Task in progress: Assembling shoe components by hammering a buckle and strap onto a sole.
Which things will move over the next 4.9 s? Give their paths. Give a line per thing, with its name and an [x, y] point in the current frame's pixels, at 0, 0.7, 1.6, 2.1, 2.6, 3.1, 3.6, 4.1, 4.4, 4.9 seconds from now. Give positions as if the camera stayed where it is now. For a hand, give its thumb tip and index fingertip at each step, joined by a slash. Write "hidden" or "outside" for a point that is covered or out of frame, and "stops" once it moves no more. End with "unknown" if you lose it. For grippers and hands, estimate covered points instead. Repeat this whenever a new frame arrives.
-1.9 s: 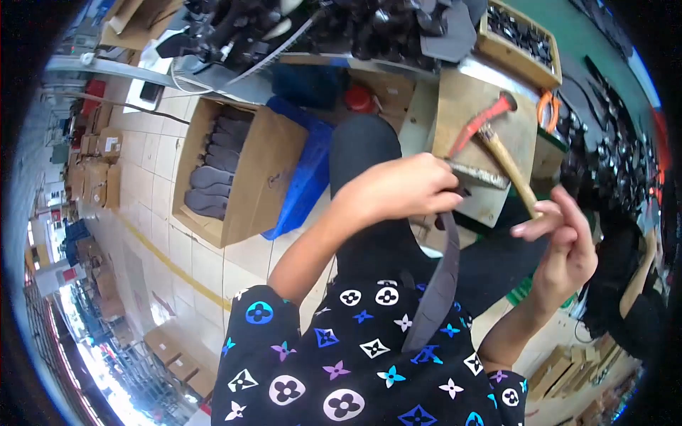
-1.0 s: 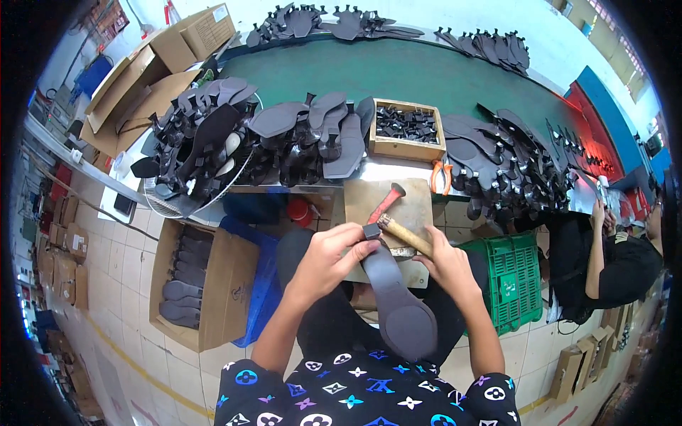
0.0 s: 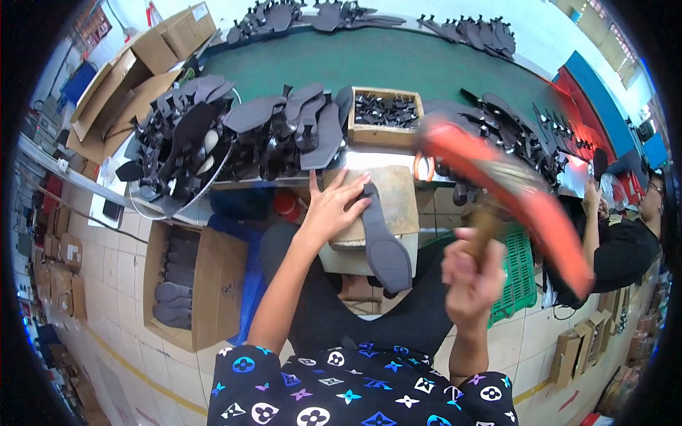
red-headed hammer with wooden handle: [490, 208] [386, 205] [388, 231] [388, 231] [388, 231] [388, 231] [381, 228] [459, 302] [453, 295] [510, 238]
dark grey heeled sole: [384, 243] [389, 330] [396, 332] [518, 268] [514, 279] stops
dark grey heeled sole: hidden hidden hidden hidden hidden [533, 164] [362, 262] [393, 245] [391, 235] [391, 235]
left hand: [367, 204]/[369, 181] [390, 298]/[399, 287] [391, 297]/[397, 284] [424, 280]/[427, 258] [391, 269]/[394, 251] [410, 243]/[400, 188] [352, 222]/[349, 210] [387, 166]/[388, 145] [397, 118]/[389, 115] [434, 152]/[435, 156]
right hand: [456, 253]/[457, 236] [410, 232]/[412, 209] [434, 333]/[400, 284] [509, 272]/[518, 272] [507, 142]/[519, 135] [489, 175]/[486, 160] [408, 256]/[417, 231] [449, 303]/[451, 302] [434, 299]/[431, 297] [482, 239]/[483, 220]

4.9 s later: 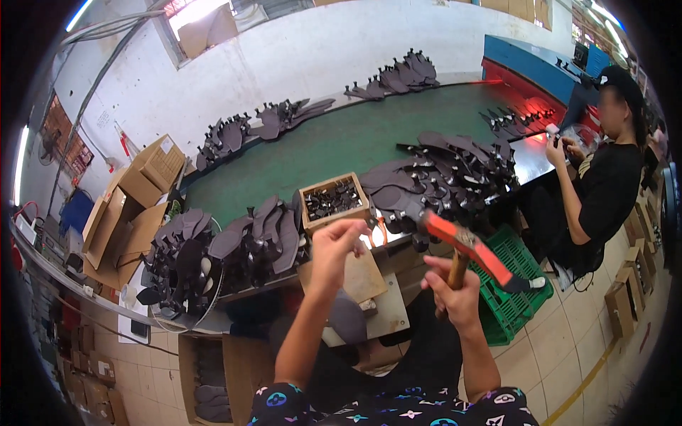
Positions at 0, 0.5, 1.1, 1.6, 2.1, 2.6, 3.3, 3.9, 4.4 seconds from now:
red-headed hammer with wooden handle: [461, 261] [417, 270] [384, 244] [350, 242] [336, 264] [353, 270] [412, 295] [347, 283] [349, 287]
dark grey heeled sole: [346, 312] [346, 312] [341, 304] [359, 308] [363, 312] [364, 310] [365, 308] [366, 374] [357, 402]
small black heel tip: [369, 226] [378, 286] [357, 264] [340, 260] hidden hidden hidden hidden [382, 373]
left hand: [360, 224]/[365, 226] [368, 289]/[381, 289] [333, 263]/[323, 253] [344, 271]/[337, 262] [342, 273]/[335, 263] [345, 272]/[344, 261] [351, 284]/[338, 257] [365, 347]/[374, 348] [370, 388]/[386, 396]
right hand: [429, 276]/[428, 259] [377, 296]/[380, 278] [360, 270]/[362, 266] [345, 262]/[346, 254] [349, 272]/[344, 260] [366, 290]/[364, 275] [378, 300]/[375, 292] [360, 289]/[350, 271] [387, 379]/[373, 363]

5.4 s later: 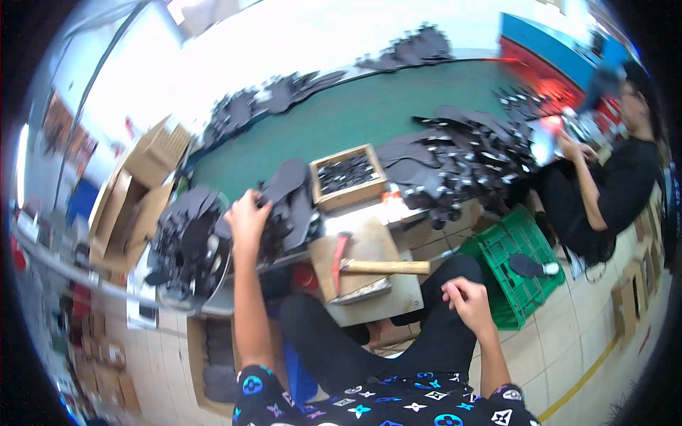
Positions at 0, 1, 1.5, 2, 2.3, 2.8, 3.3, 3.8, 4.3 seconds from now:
red-headed hammer with wooden handle: [367, 267] [367, 267] [366, 266] [480, 306] [470, 312] [471, 249] [446, 247] [365, 200] [339, 235]
dark grey heeled sole: hidden [445, 113] [299, 281] [364, 264] [354, 270] [354, 270] [354, 270] [355, 284] [362, 292]
small black heel tip: hidden hidden hidden hidden hidden [384, 228] [386, 260] [354, 228] hidden
left hand: [269, 204]/[256, 199] [308, 215]/[281, 175] [312, 246]/[298, 229] [350, 214]/[342, 198] [326, 184]/[323, 181] [373, 227]/[378, 223] [375, 261]/[378, 252] [353, 236]/[347, 229] [355, 244]/[353, 236]
right hand: [449, 286]/[446, 291] [445, 85]/[448, 101] [377, 275]/[391, 251] [453, 319]/[458, 327] [446, 313]/[449, 320] [430, 279]/[429, 248] [392, 271]/[397, 265] [361, 231]/[360, 223] [359, 243]/[353, 231]

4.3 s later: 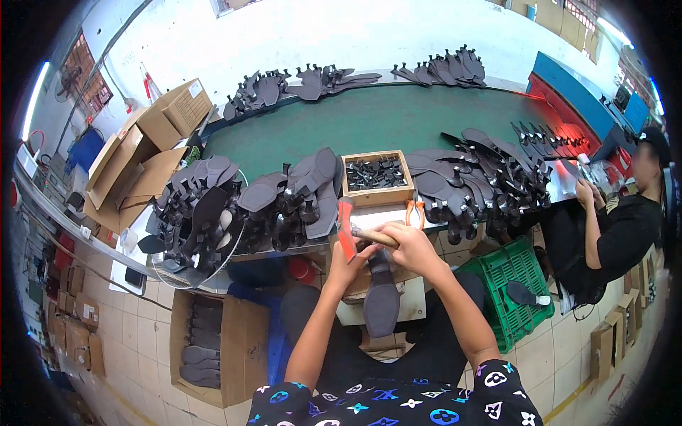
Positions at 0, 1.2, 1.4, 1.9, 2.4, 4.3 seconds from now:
red-headed hammer with wooden handle: [364, 234] [418, 246] [419, 266] [414, 260] [371, 259] [380, 262]
dark grey heeled sole: [382, 293] [379, 291] [383, 291] [381, 296] [388, 356] [404, 370]
small black heel tip: hidden [374, 242] [377, 251] [385, 280] [396, 321] hidden
left hand: [376, 245]/[375, 237] [379, 262]/[354, 219] [381, 261]/[360, 218] [383, 261]/[374, 240] [398, 337]/[400, 337] [415, 359]/[421, 337]
right hand: [383, 245]/[380, 232] [421, 273]/[424, 256] [414, 281]/[418, 264] [422, 274]/[423, 263] [393, 279]/[387, 260] [418, 352]/[414, 340]

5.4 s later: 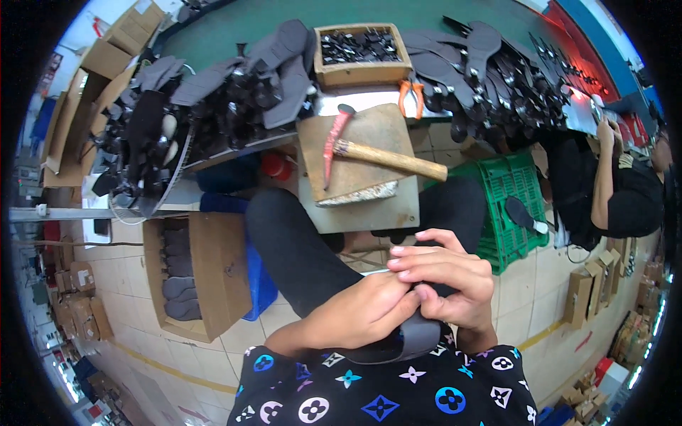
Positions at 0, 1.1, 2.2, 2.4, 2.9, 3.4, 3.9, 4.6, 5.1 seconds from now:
dark grey heeled sole: [413, 333] [289, 25] outside outside hidden hidden hidden hidden hidden
bunch of dark grey heeled soles: [243, 77] [243, 77] [243, 77] [274, 67] [249, 64] [255, 57] [271, 54] [115, 25] [122, 116]
left hand: [420, 299]/[421, 290] [258, 47]/[241, 56] [218, 40]/[203, 48] [276, 49]/[251, 67] [236, 56]/[214, 60] [233, 51]/[230, 64] [259, 39]/[254, 47] unknown
right hand: [411, 286]/[404, 274] [474, 197]/[461, 193] [346, 45]/[335, 61] [299, 40]/[322, 66] [252, 39]/[265, 54] [272, 44]/[310, 50] [290, 37]/[306, 30] outside [121, 79]/[145, 52]

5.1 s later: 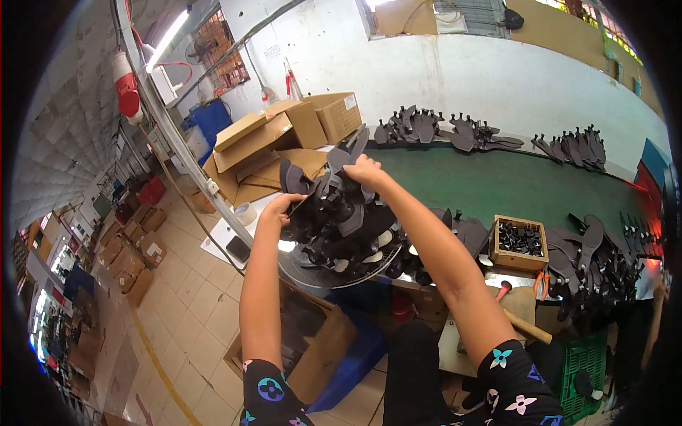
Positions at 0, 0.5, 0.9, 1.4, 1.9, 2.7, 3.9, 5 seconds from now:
dark grey heeled sole: [292, 179] [271, 217] [282, 262] [269, 265] [270, 255] [285, 253] [430, 224] hidden
dark grey heeled sole: hidden [375, 163] [385, 171] [406, 203] [416, 202] [421, 224] hidden hidden
left hand: [306, 195]/[307, 199] [279, 218]/[284, 222] [263, 248]/[253, 258] [252, 256]/[261, 257] [259, 249]/[268, 250] [294, 254]/[284, 251] [434, 239]/[428, 238] [527, 305]/[532, 262]
right hand: [341, 167]/[362, 159] [365, 164]/[363, 175] [387, 159]/[380, 160] [409, 186]/[404, 194] [406, 199]/[404, 207] [416, 190]/[417, 195] [550, 281]/[547, 273] [580, 256]/[578, 248]

